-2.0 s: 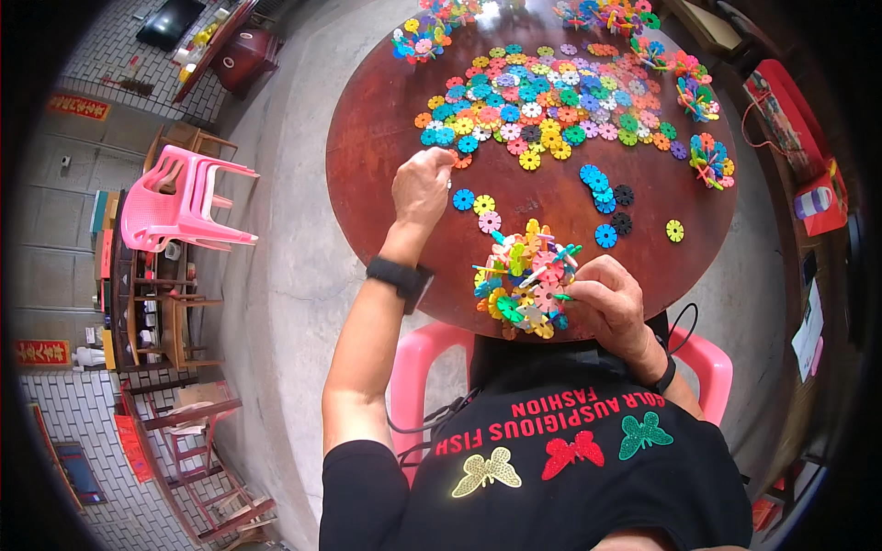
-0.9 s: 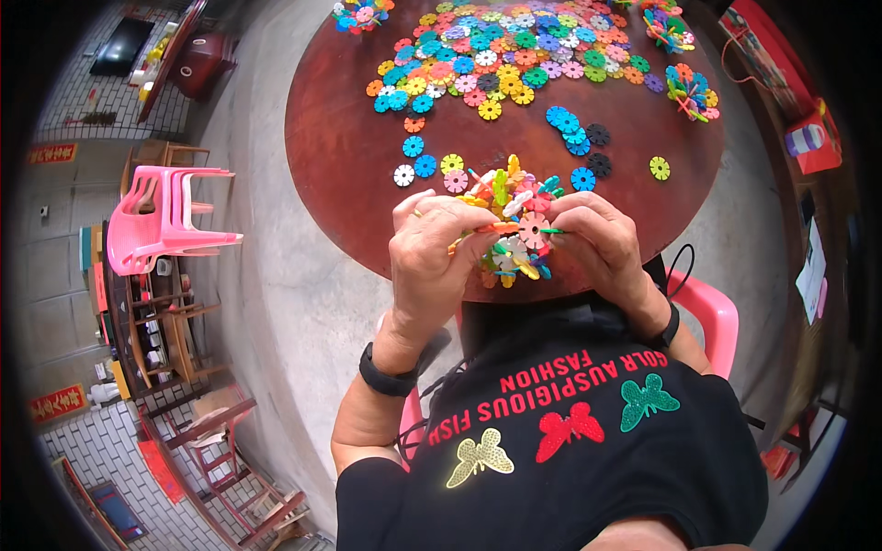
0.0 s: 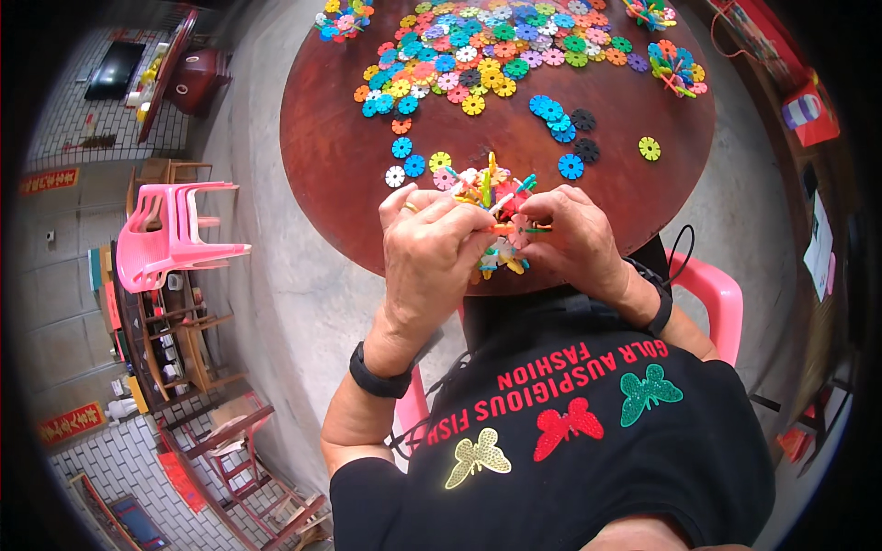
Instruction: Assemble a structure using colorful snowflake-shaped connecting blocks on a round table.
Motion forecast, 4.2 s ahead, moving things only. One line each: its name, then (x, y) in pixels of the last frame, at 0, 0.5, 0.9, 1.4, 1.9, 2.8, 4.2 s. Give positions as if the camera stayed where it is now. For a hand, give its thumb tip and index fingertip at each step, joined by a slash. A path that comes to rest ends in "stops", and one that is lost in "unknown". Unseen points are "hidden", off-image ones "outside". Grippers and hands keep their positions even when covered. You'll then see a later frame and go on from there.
multicolored snowflake block ball: (493, 218) (510, 250) (510, 252) (509, 254) (515, 259) (530, 209) (549, 202)
left hand: (491, 231)/(486, 228) (477, 248)/(476, 239) (479, 252)/(476, 242) (483, 250)/(481, 242) (501, 251)/(499, 246) (436, 203)/(431, 188) (566, 253)/(519, 149)
right hand: (519, 248)/(522, 208) (514, 259)/(519, 226) (514, 266)/(515, 226) (511, 268)/(515, 235) (520, 276)/(525, 241) (541, 237)/(537, 184) (578, 226)/(569, 150)

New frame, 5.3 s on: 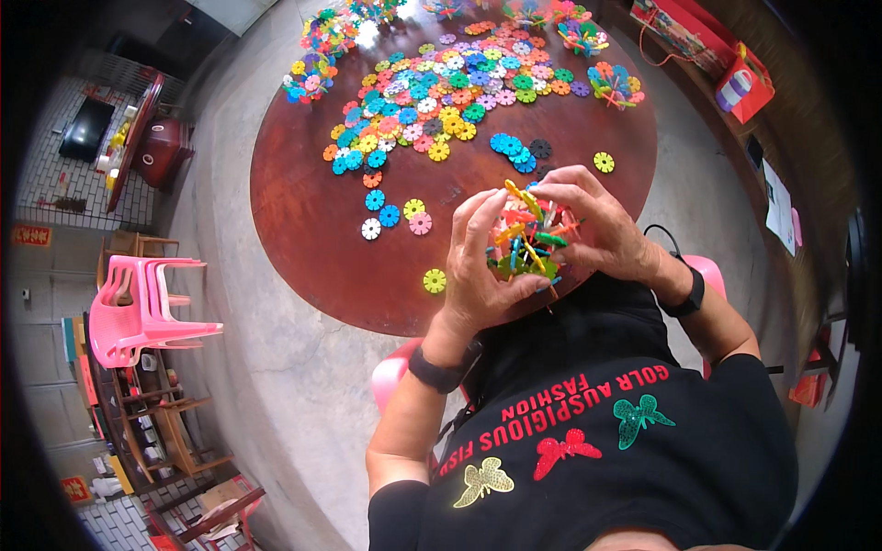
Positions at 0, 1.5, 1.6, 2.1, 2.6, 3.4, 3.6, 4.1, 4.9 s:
multicolored snowflake block ball: (526, 237) (497, 221) (495, 219) (480, 229) (476, 224) (486, 216) (475, 230) (478, 225) (482, 224)
black snowflake disc: (540, 149) (481, 172) (486, 179) (483, 209) (482, 208) (457, 169) (462, 218) (461, 210) (472, 211)
left hand: (552, 278)/(502, 192) (464, 215)/(453, 201) (468, 213)/(461, 204) (460, 224)/(452, 218) (455, 225)/(448, 222) (446, 219)/(431, 201) (448, 222)/(430, 202) (450, 212)/(442, 195) (466, 212)/(464, 189)
right hand: (552, 259)/(534, 191) (495, 164)/(481, 155) (498, 171)/(487, 161) (495, 203)/(484, 193) (488, 205)/(484, 190) (455, 155)/(450, 151) (451, 198)/(452, 182) (464, 190)/(470, 169) (505, 220)/(512, 210)

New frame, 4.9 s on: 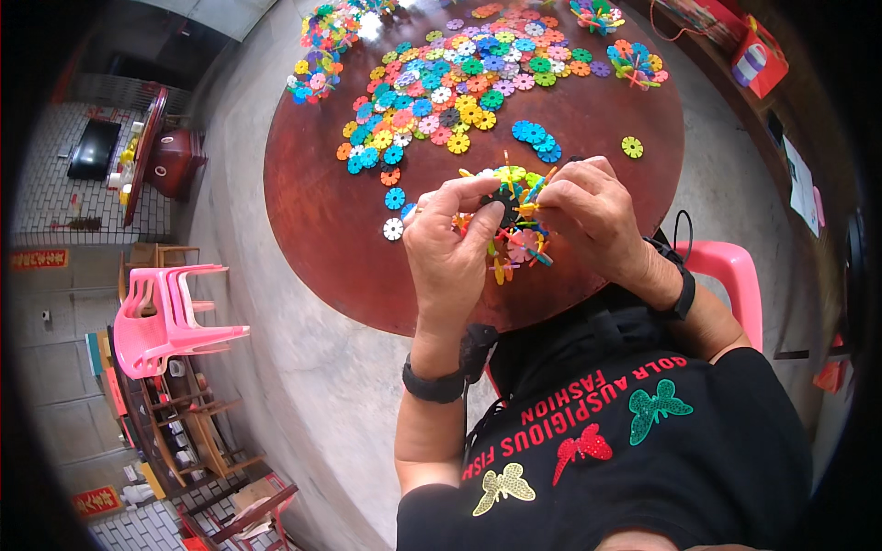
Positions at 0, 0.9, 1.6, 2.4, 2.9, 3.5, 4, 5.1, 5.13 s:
multicolored snowflake block ball: (513, 220) (513, 219) (513, 219) (515, 221) (502, 211) stops
black snowflake disc: (502, 207) (503, 209) (509, 212) (512, 216) (486, 196) stops
left hand: (495, 208)/(491, 183) (492, 195)/(487, 191) (508, 229)/(500, 193) (515, 231)/(506, 199) (497, 211)/(483, 178) (471, 199)/(470, 178) (476, 211)/(477, 174) (492, 212)/(481, 182) (493, 211)/(481, 181)
right hand: (536, 214)/(544, 204) (535, 208)/(545, 203) (539, 206)/(551, 203) (533, 212)/(540, 204) (544, 223)/(545, 199) (512, 221)/(524, 216) (520, 215)/(526, 208) (529, 197)/(541, 193) (529, 196)/(540, 192)

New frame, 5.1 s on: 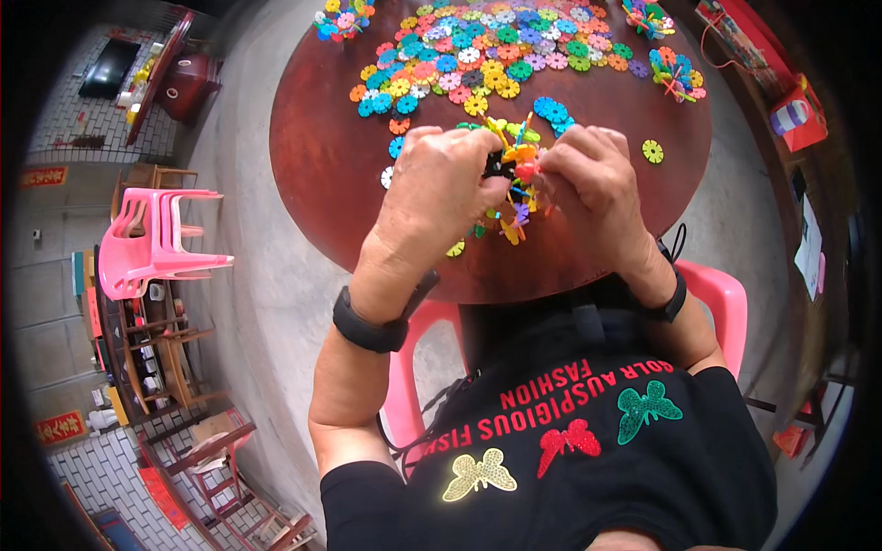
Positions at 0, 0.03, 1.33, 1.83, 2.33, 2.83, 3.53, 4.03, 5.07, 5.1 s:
black snowflake disc: (499, 164) (499, 165) (488, 161) (495, 162) (491, 162) (492, 160) (473, 167) (472, 169) (492, 163) (492, 162)
left hand: (497, 181)/(491, 150) (497, 181)/(491, 149) (497, 180)/(485, 141) (502, 180)/(490, 141) (498, 177)/(487, 141) (496, 174)/(491, 139) (482, 188)/(475, 147) (479, 188)/(471, 152) (498, 184)/(490, 147) (500, 184)/(492, 146)
right hand: (537, 175)/(551, 173) (538, 174)/(550, 171) (550, 178)/(553, 166) (539, 177)/(548, 170) (543, 176)/(549, 170) (543, 174)/(544, 168) (554, 172)/(557, 165) (537, 174)/(528, 161) (522, 188)/(535, 184) (525, 189)/(538, 186)

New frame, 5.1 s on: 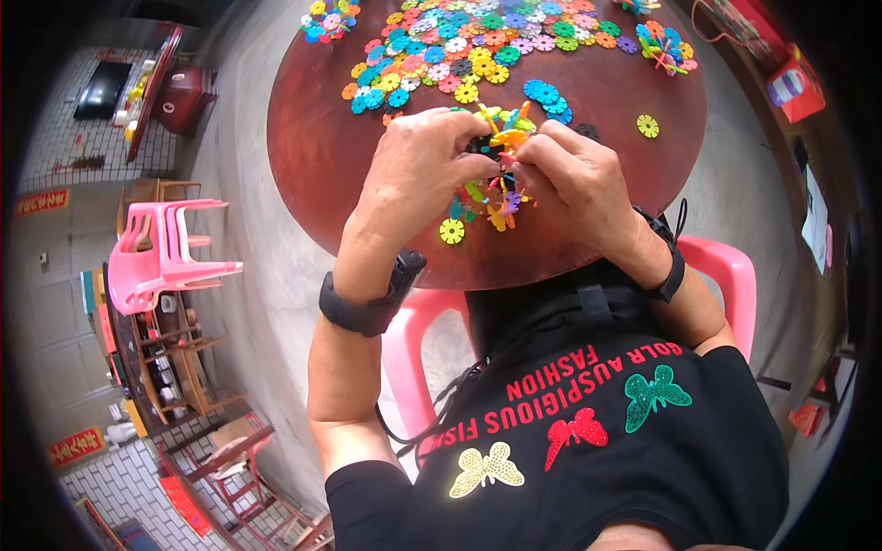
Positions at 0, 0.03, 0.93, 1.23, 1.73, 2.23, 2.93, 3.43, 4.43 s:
multicolored snowflake block ball: (493, 167) (493, 167) (507, 175) (506, 173) (514, 168) stops
black snowflake disc: (482, 147) (483, 146) (506, 149) (504, 149) (506, 143) (518, 142) stops
left hand: (490, 167)/(480, 131) (492, 168)/(481, 131) (504, 169)/(503, 134) (497, 158)/(495, 129) (506, 162)/(499, 122) (514, 160)/(501, 121) (517, 161)/(506, 124) (510, 160)/(507, 125) (510, 155)/(514, 120)
right hand: (514, 169)/(527, 165) (517, 170)/(529, 167) (533, 167)/(543, 163) (536, 175)/(542, 166) (549, 169)/(551, 160) (559, 157)/(559, 153) (556, 165)/(559, 159) (539, 160)/(558, 158) (538, 153)/(554, 147)

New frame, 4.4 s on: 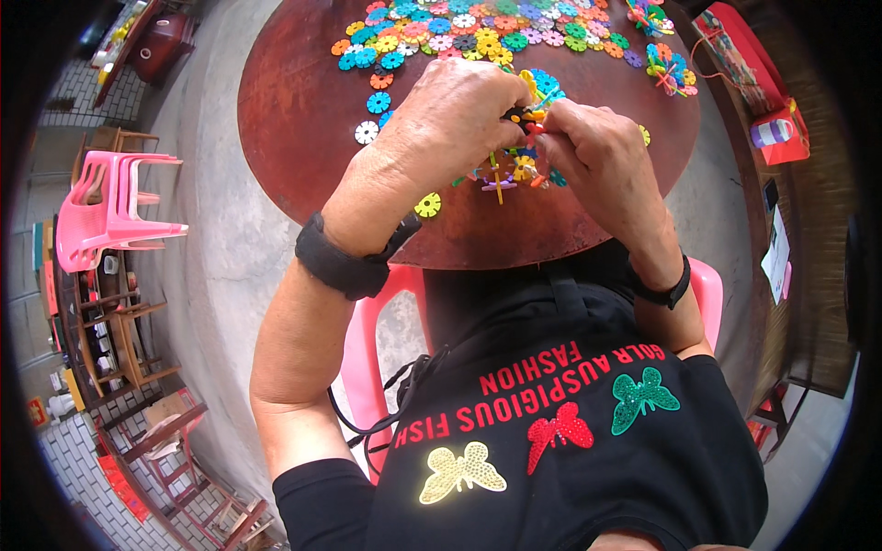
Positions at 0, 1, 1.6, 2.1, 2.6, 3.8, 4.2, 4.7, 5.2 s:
multicolored snowflake block ball: (515, 139) (516, 142) (517, 141) (513, 133) (512, 130) (521, 125) (520, 123) (522, 122) (529, 121)
black snowflake disc: (517, 117) (518, 128) (528, 132) (510, 118) (502, 120) (511, 105) (516, 105) (523, 103) (533, 102)
left hand: (509, 132)/(520, 98) (512, 144)/(519, 104) (514, 149)/(519, 116) (500, 136)/(503, 103) (491, 113)/(490, 97) (493, 90)/(493, 81) (495, 90)/(496, 80) (501, 87)/(499, 75) (510, 82)/(508, 74)
right hand: (541, 133)/(559, 131) (549, 141)/(561, 142) (551, 150)/(561, 148) (549, 139)/(560, 121) (502, 174)/(523, 143) (557, 133)/(562, 126) (558, 135)/(565, 131) (563, 131)/(573, 128) (563, 129)/(572, 129)

